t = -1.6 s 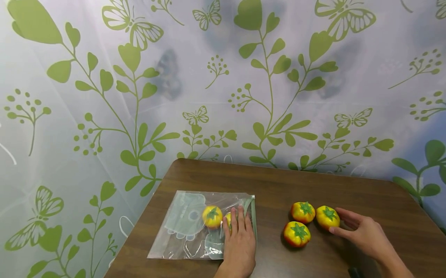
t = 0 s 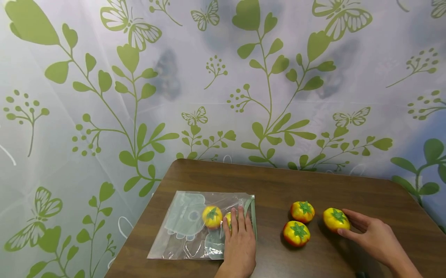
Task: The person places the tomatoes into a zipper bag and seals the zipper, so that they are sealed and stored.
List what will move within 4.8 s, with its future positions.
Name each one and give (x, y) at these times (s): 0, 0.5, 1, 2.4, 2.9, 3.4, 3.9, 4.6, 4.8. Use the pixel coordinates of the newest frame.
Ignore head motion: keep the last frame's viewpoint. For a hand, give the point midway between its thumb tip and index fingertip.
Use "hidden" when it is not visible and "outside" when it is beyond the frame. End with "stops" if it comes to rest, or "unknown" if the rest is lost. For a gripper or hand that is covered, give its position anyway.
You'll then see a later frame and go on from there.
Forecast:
yellow-red tomato: (336, 220) (338, 220) (333, 219) (280, 213) (267, 219) (261, 224) (258, 225) (256, 225) (254, 225)
right hand: (344, 220) (345, 220) (339, 218) (286, 215) (272, 220) (266, 225) (262, 227) (259, 226) (256, 226)

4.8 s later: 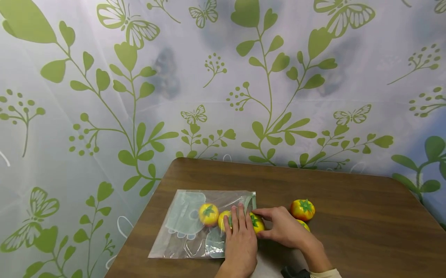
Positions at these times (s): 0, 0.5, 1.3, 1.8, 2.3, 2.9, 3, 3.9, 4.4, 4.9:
yellow-red tomato: (208, 215) (204, 213) (201, 213) (195, 214) stops
yellow-red tomato: (227, 221) (222, 222) (218, 224) (210, 228) (210, 232) stops
yellow-red tomato: (254, 224) (251, 224) (240, 223) (233, 223) stops
right hand: (257, 224) (252, 225) (250, 224) (245, 223) (254, 220) (288, 218) (294, 219) (316, 233) (310, 234) (308, 234)

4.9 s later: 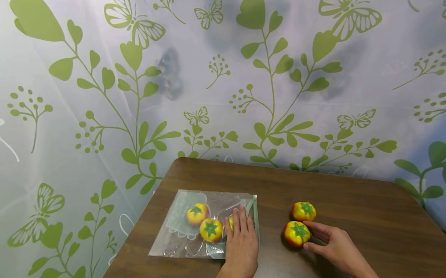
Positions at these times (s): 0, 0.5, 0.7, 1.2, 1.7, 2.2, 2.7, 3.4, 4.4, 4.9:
yellow-red tomato: (211, 229) (211, 229) (211, 229) (211, 229) (211, 229) (211, 229) (211, 229) (211, 229) (204, 232) (202, 232)
yellow-red tomato: (234, 224) (234, 224) (234, 224) (234, 224) (234, 224) (234, 224) (234, 224) (234, 224) (225, 221) (221, 217)
yellow-red tomato: (297, 234) (295, 237) (294, 237) (295, 237) (292, 233) (283, 230) (269, 230) (258, 233) (247, 230) (238, 229)
right hand: (308, 235) (305, 237) (304, 238) (306, 238) (302, 235) (292, 231) (277, 230) (266, 233) (253, 230) (251, 229)

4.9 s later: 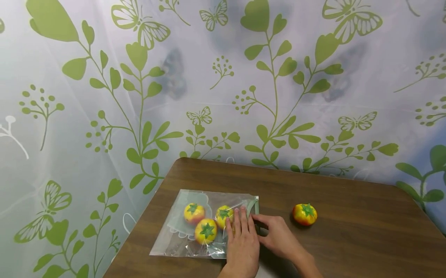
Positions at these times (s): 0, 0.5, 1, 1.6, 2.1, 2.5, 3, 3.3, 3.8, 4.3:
right hand: (254, 227) (250, 227) (254, 227) (279, 229) (310, 230) (330, 226) (324, 220) (318, 216) (312, 214) (309, 215)

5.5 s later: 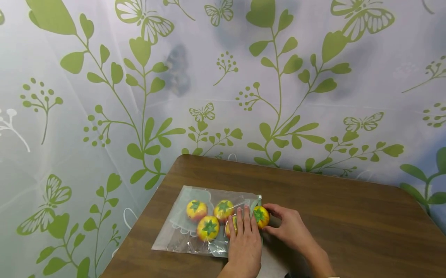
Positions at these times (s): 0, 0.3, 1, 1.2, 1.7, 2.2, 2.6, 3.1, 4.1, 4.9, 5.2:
clear zipper bag: (210, 221) (211, 221) (210, 221) (210, 221) (209, 222) (209, 223) (212, 225) (212, 225) (216, 226) (243, 232) (249, 232)
yellow-red tomato: (197, 210) (197, 210) (197, 210) (197, 210) (197, 210) (197, 210) (197, 210) (197, 210) (193, 211) (217, 233) (222, 235)
yellow-red tomato: (208, 228) (208, 228) (201, 230) (195, 231) (193, 232) (193, 232) hidden hidden (200, 239) (230, 253) (239, 254)
yellow-red tomato: (224, 210) (224, 210) (222, 210) (221, 209) (218, 209) (218, 209) (218, 209) (218, 209) (222, 209) (234, 215) (239, 216)
yellow-red tomato: (235, 225) (233, 226) (224, 233) (218, 239) (217, 240) (217, 240) (217, 240) (217, 240) (220, 242) (253, 241) (261, 241)
yellow-red tomato: (259, 217) (256, 217) (242, 219) (237, 219) (235, 223) (235, 223) (235, 223) (235, 223) (238, 222) (258, 214) (262, 212)
left hand: (258, 233) (258, 231) (259, 230) (258, 227) (258, 230) (263, 220) (251, 192) (257, 189) (252, 196) (254, 177) (256, 176)
right hand: (266, 218) (263, 218) (257, 221) (250, 223) (256, 221) (274, 232) (274, 256) (254, 275) (250, 253) (295, 234) (305, 218)

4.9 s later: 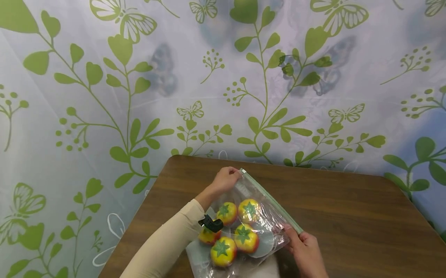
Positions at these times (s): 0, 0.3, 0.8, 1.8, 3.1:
clear zipper bag: (236, 230) (241, 230) (243, 232) (245, 232) hidden
yellow-red tomato: (209, 233) (215, 234) (218, 237) (220, 239) hidden
yellow-red tomato: (223, 252) (232, 252) (235, 255) (237, 259) hidden
yellow-red tomato: (226, 213) (231, 214) (235, 218) (237, 221) hidden
yellow-red tomato: (246, 238) (254, 237) (259, 245) (261, 248) hidden
yellow-red tomato: (249, 211) (254, 209) (259, 216) (261, 218) hidden
left hand: (244, 174) (247, 173) (253, 175) (253, 175) unknown
right hand: (286, 228) (296, 211) (271, 183) (261, 178) unknown

